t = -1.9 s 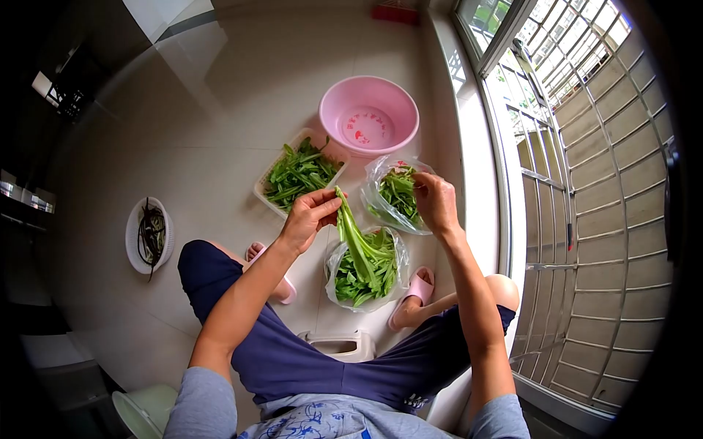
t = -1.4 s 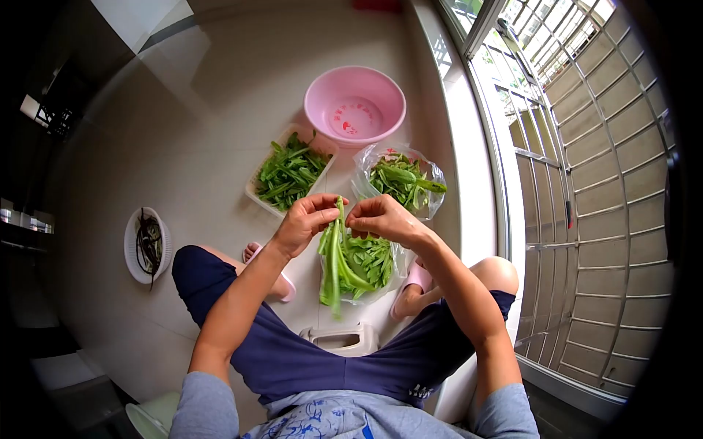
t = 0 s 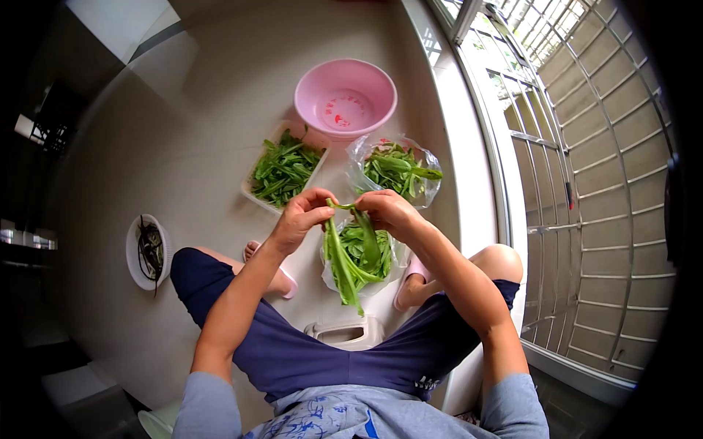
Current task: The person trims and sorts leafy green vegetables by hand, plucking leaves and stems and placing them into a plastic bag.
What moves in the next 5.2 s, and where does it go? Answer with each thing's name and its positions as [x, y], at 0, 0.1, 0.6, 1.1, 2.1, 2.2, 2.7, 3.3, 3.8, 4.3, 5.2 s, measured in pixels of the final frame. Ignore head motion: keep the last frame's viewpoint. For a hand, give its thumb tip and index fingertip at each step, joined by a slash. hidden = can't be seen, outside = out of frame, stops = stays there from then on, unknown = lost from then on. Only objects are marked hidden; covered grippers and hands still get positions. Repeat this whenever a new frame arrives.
leafy green vegetable stalk: [337, 248] [339, 245] [340, 235] [341, 229] [351, 223] [351, 226] [351, 235] [339, 237] [340, 238] [340, 229] [336, 213]
handful of plucked green leaves: [367, 233] [369, 231] [357, 249] [367, 238] [384, 221] [379, 225] [376, 228] [371, 223] [370, 232] [372, 229] [363, 242]
left hand: [331, 210]/[335, 204] [331, 209]/[335, 203] [333, 208]/[337, 202] [333, 210]/[337, 202] [337, 230]/[344, 213] [339, 231]/[347, 217] [347, 225]/[353, 222] [339, 219]/[342, 221] [333, 220]/[336, 221] [331, 213]/[339, 211] [328, 202]/[335, 202]
right hand: [360, 205]/[357, 211] [363, 202]/[358, 208] [347, 240]/[353, 232] [356, 234]/[353, 228] [362, 218]/[362, 219] [357, 221]/[359, 224] [356, 232]/[359, 229] [355, 228]/[358, 231] [349, 234]/[351, 236] [360, 210]/[357, 216] [339, 225]/[331, 233]

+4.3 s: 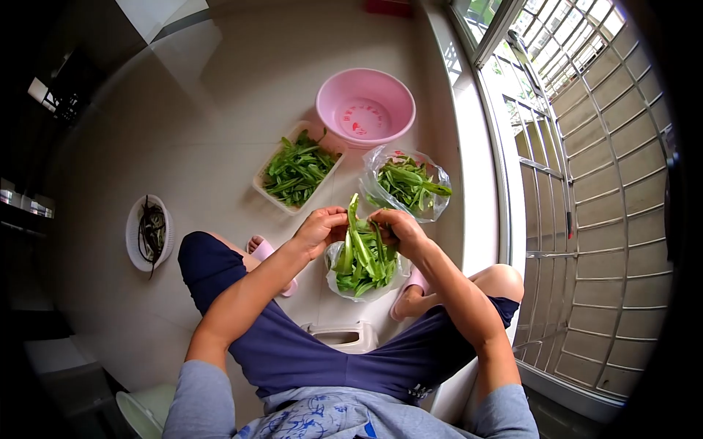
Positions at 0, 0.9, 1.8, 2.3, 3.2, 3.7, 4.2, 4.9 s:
leafy green vegetable stalk: [355, 232] [353, 216] [351, 217] [356, 224] [349, 215] [348, 211] stops
handful of plucked green leaves: [386, 235] [377, 245] [401, 230] [387, 231] [420, 195] [391, 220] [432, 175] [396, 226]
left hand: [348, 215]/[356, 215] [347, 204]/[353, 205] [341, 205]/[342, 208] [349, 212]/[351, 214] [339, 203]/[341, 205] [341, 204]/[342, 206] [333, 201]/[337, 200] [345, 202]/[350, 203]
right hand: [376, 215]/[372, 221] [356, 227]/[347, 234] [383, 212]/[380, 216] [369, 234]/[369, 231] [410, 194]/[407, 188] [379, 223]/[375, 226] [427, 170]/[425, 165] [372, 214]/[372, 215]

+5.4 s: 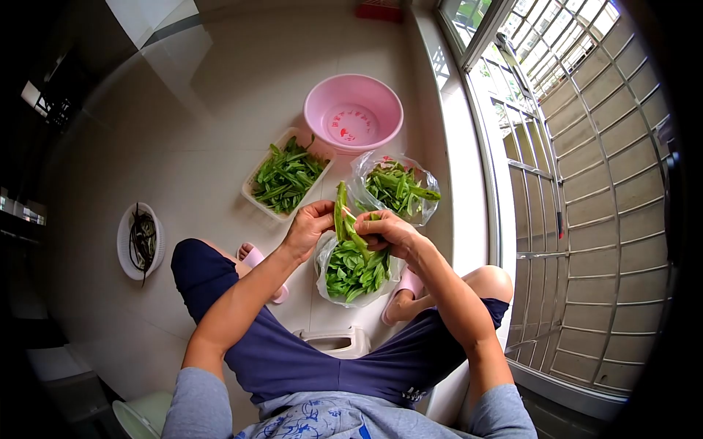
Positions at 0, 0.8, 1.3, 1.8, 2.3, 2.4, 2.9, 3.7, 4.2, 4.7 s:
leafy green vegetable stalk: [344, 217] [344, 212] [362, 213] [381, 200] hidden hidden hidden hidden hidden hidden
handful of plucked green leaves: [379, 240] [378, 230] [397, 241] [437, 234] [458, 217] [436, 219] [313, 198] hidden hidden hidden
left hand: [339, 212]/[345, 210] [338, 208]/[344, 207] [357, 209]/[362, 206] [377, 196]/[381, 194] [380, 174]/[384, 167] [348, 162]/[353, 153] [191, 167]/[196, 157] [187, 170]/[185, 164] [243, 168]/[249, 159] [245, 176]/[252, 166]
right hand: [356, 225]/[360, 230] [361, 207]/[361, 210] [375, 230]/[375, 231] [424, 214]/[425, 212] [465, 187]/[462, 190] [443, 189]/[437, 193] [313, 180]/[309, 179] [364, 232]/[359, 229] [365, 251]/[363, 245] [367, 251]/[359, 251]

